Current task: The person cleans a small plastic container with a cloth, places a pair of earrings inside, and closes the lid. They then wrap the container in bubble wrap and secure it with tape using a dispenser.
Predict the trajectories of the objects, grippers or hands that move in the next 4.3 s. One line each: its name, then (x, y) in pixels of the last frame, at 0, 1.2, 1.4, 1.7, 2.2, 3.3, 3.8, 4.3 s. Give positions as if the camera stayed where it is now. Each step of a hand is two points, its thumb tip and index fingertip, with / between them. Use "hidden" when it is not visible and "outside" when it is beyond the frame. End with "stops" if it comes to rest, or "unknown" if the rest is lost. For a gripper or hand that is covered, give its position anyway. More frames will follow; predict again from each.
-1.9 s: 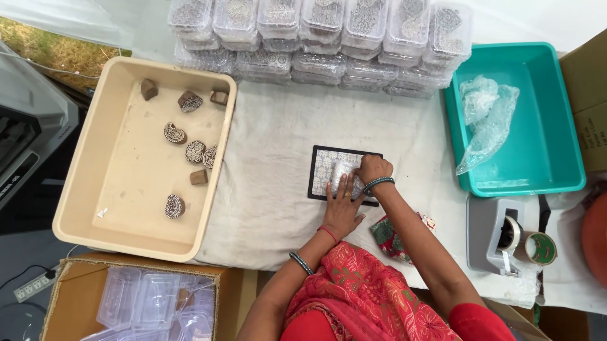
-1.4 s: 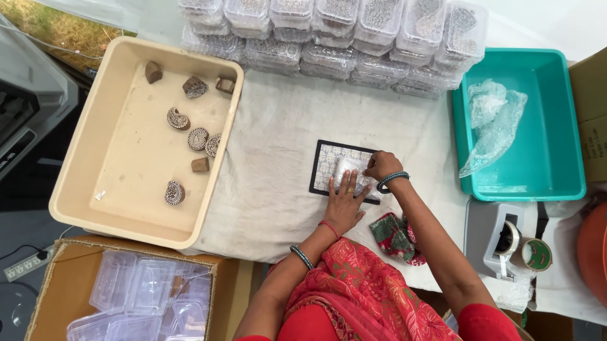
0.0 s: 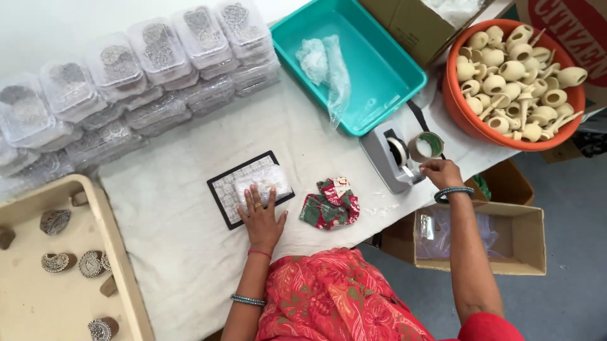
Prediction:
strip of clear tape: hidden (426, 182) (421, 187) (417, 187) hidden (261, 179) (266, 182) hidden
right hand: (422, 168)/(423, 165) (428, 182)/(429, 184) (425, 190)/(424, 191) (419, 190)/(420, 192) (434, 195)/(438, 189) (264, 183)/(267, 180) (266, 184)/(271, 176) (273, 181)/(279, 170)

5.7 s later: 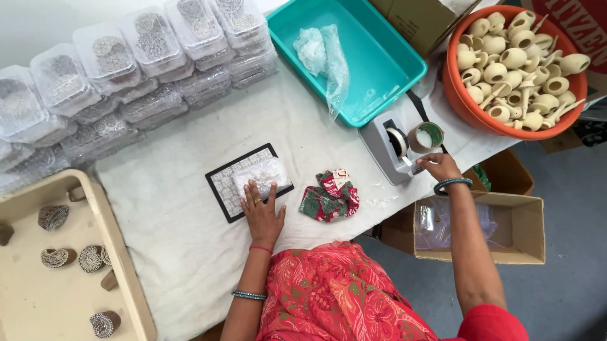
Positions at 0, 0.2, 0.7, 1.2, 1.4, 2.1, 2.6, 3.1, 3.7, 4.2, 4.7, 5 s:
strip of clear tape: hidden (410, 165) (424, 171) (369, 169) (347, 168) (267, 166) (267, 167) hidden hidden hidden hidden hidden
left hand: (284, 206)/(274, 182) (284, 206)/(274, 182) (283, 207)/(272, 182) (286, 206)/(274, 181) (287, 207)/(276, 180) (286, 205)/(276, 178) (286, 204)/(275, 178) (287, 201)/(276, 183) (224, 179)/(231, 173) (235, 191)/(230, 189) (242, 186)/(235, 183) (237, 189)/(230, 183)
right hand: (418, 162)/(419, 163) (412, 163)/(411, 164) (427, 171)/(429, 174) (430, 176)/(435, 176) (439, 188)/(444, 186) (268, 164)/(270, 162) (268, 166)/(271, 157) (273, 162)/(289, 137) (281, 168)/(282, 146) (289, 167)/(284, 158) (275, 174)/(280, 161) (267, 171)/(273, 162)

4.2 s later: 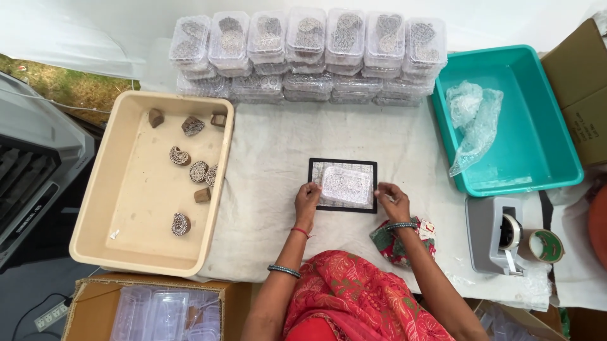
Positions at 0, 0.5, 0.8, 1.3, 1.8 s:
bubble-wrapped plastic container: (346, 186) (346, 189) (339, 187) (343, 202) (325, 202)
left hand: (321, 188)/(317, 184) (329, 187)/(323, 182) (321, 187)/(318, 179) (326, 209)/(324, 201) (305, 199)/(308, 197)
right hand: (377, 196)/(377, 185) (362, 194)/(371, 186) (354, 188)/(364, 183) (360, 193)/(356, 192) (341, 191)/(340, 192)

